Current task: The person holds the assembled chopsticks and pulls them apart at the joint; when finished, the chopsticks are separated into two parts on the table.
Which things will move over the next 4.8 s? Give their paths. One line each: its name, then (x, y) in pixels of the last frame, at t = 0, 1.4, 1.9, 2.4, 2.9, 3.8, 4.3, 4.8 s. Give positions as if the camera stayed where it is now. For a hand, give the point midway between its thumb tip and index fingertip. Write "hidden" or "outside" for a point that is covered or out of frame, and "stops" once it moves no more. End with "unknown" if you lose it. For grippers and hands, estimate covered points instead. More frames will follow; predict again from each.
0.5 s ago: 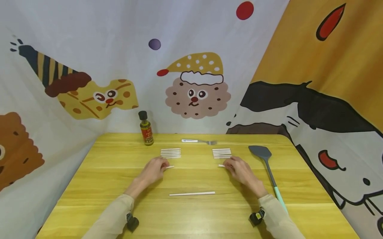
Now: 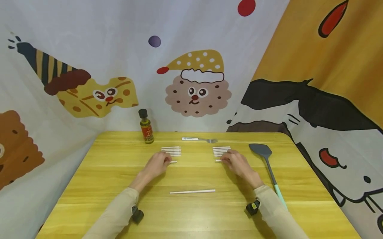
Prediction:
left hand: (171, 163) (173, 159) (174, 159) (173, 158) (173, 157) (182, 177) (188, 187) (191, 193)
right hand: (223, 161) (224, 158) (224, 158) (223, 158) (223, 158) (211, 173) (201, 188) (198, 190)

